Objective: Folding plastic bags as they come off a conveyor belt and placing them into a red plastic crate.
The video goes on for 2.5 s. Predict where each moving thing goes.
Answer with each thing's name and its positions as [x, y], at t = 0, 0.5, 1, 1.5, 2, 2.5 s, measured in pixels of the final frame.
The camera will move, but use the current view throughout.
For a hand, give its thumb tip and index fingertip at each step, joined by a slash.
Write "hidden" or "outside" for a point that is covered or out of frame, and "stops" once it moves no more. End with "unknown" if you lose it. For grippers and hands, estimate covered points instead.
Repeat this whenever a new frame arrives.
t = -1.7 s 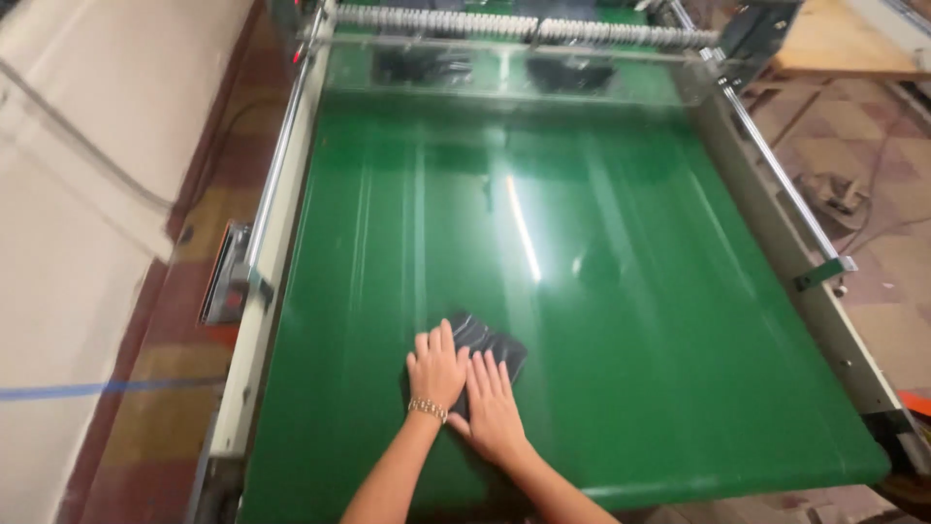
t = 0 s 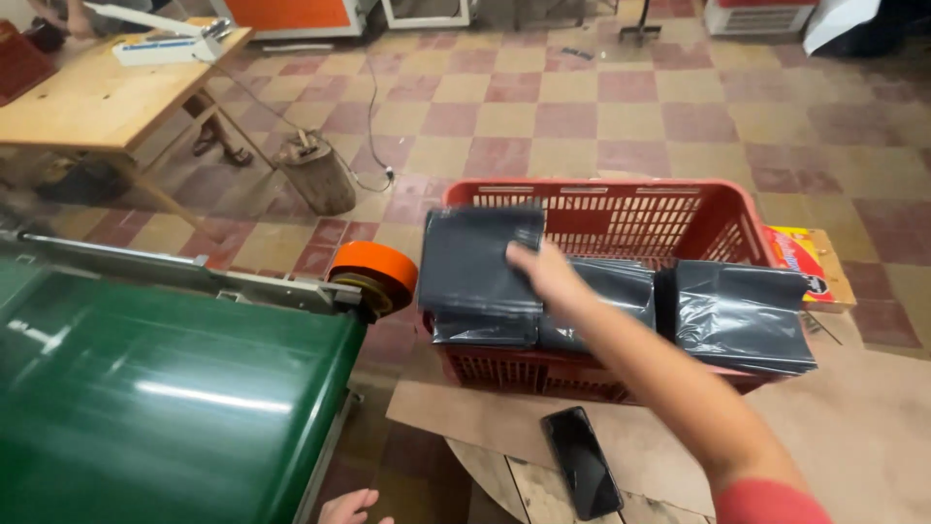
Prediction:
folded black plastic bag: [482, 262] [477, 221] [480, 228] [486, 230] hidden hidden
right hand: [494, 249]/[497, 249] [493, 214]/[503, 208] [484, 249]/[459, 212] [499, 255]/[473, 219] [336, 362]/[309, 335] outside

